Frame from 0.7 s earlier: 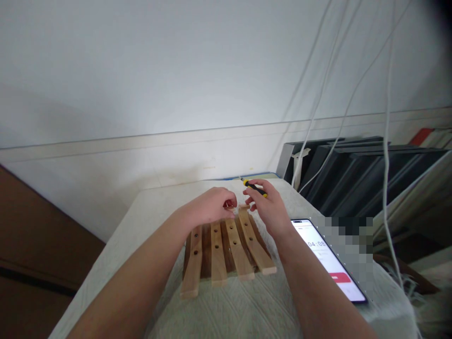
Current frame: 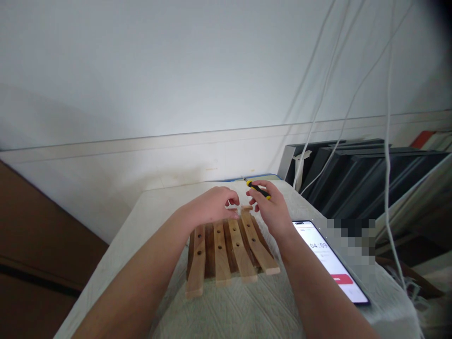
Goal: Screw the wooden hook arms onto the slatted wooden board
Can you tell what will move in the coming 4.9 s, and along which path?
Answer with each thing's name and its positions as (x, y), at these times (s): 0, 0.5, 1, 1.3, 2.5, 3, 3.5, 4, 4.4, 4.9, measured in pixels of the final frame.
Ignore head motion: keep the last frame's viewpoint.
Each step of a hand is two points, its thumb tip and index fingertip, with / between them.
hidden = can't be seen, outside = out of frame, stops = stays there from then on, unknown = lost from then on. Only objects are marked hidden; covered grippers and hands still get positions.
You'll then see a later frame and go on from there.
yellow and black screwdriver: (258, 189) (254, 191) (247, 198) (251, 194) (266, 184) (271, 184) (258, 200) (247, 204) (246, 205) (242, 203)
small metal screw: hidden (180, 248) (182, 234) (184, 223) hidden hidden hidden hidden hidden hidden
left hand: (238, 216)/(237, 207) (182, 214)/(185, 215) (180, 252)/(181, 250) (200, 233)/(202, 240) (234, 223)/(235, 230) (234, 228)/(237, 234) (233, 226)/(235, 233) (231, 224)/(229, 232) stops
right hand: (250, 190)/(251, 184) (247, 195)/(249, 188) (242, 203)/(242, 195) (246, 198)/(245, 191) (260, 188)/(262, 177) (266, 183)/(265, 177) (251, 194)/(249, 202) (239, 201)/(243, 213) (237, 204)/(241, 214) (237, 205)/(237, 212)

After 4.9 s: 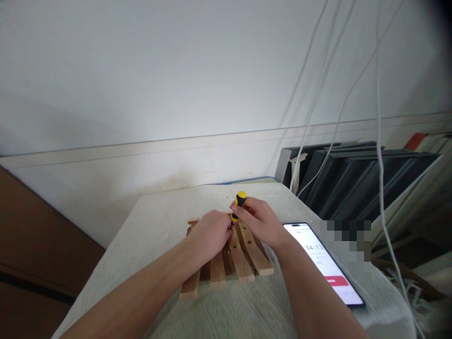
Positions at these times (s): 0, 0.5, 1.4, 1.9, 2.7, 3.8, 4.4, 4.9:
left hand: (230, 228)/(228, 234) (224, 208)/(225, 213) (239, 204)/(239, 196) (238, 204)/(246, 199) (241, 206)/(242, 194) (237, 205)/(242, 195) (241, 207)/(242, 193) (237, 206)/(246, 201)
right hand: (233, 208)/(233, 215) (228, 212)/(242, 216) (228, 214)/(235, 219) (237, 215)/(235, 219) (233, 218)/(231, 217) (235, 219)/(234, 220) stops

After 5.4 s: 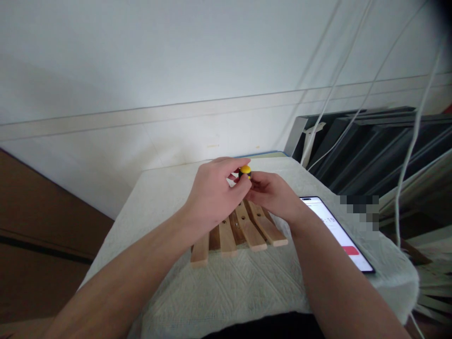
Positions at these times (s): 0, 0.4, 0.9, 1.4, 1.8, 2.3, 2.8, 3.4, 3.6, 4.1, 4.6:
left hand: (247, 175)/(253, 165) (249, 176)/(253, 170) (247, 176)/(246, 154) (247, 173)/(247, 169) (245, 175)/(243, 161) (246, 172)/(242, 170) (249, 175)/(247, 174) (246, 174)/(247, 166) (250, 174)/(244, 172) stops

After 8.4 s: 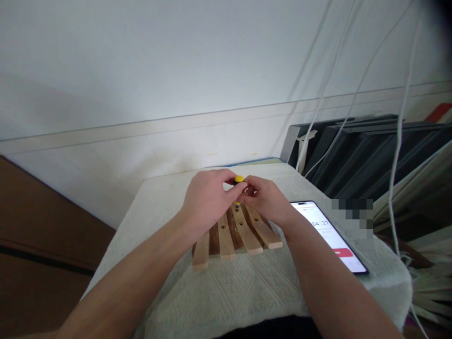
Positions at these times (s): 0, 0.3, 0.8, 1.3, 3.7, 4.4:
yellow and black screwdriver: (239, 188) (237, 188) (236, 190) (239, 188) (152, 271) (278, 162)
left hand: (243, 184)/(240, 182) (237, 185)/(241, 181) (243, 182)/(236, 184) (241, 183)/(237, 183) (189, 232)/(188, 233) (221, 214)/(227, 216)
right hand: (236, 196)/(239, 194) (238, 197)/(233, 195) (235, 197)/(236, 195) (234, 198)/(238, 195) (156, 281)/(140, 269) (261, 174)/(265, 160)

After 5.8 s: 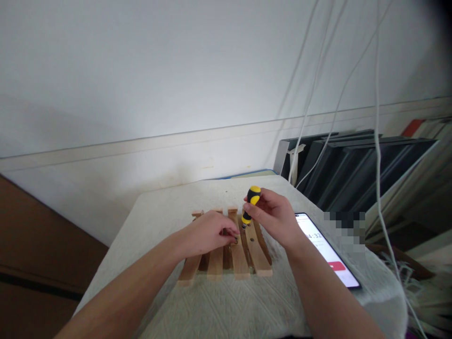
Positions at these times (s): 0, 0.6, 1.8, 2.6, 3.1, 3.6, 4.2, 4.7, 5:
yellow and black screwdriver: (250, 205) (242, 215) (240, 215) (234, 216) (233, 216) (234, 215) (236, 214) stops
left hand: (232, 240)/(239, 245) (232, 242)/(235, 248) (225, 213)/(227, 217) (235, 208)/(233, 202) (238, 210)/(239, 197) (238, 211)/(234, 198) (239, 213)/(240, 196) (238, 211)/(243, 198) (240, 214)/(238, 201)
right hand: (244, 206)/(245, 206) (236, 222)/(241, 220) (232, 221)/(237, 221) (233, 226)/(234, 227) (231, 229)/(236, 228) (231, 230)/(236, 225) (233, 228)/(234, 224) (234, 226)/(237, 224) (232, 226)/(238, 221)

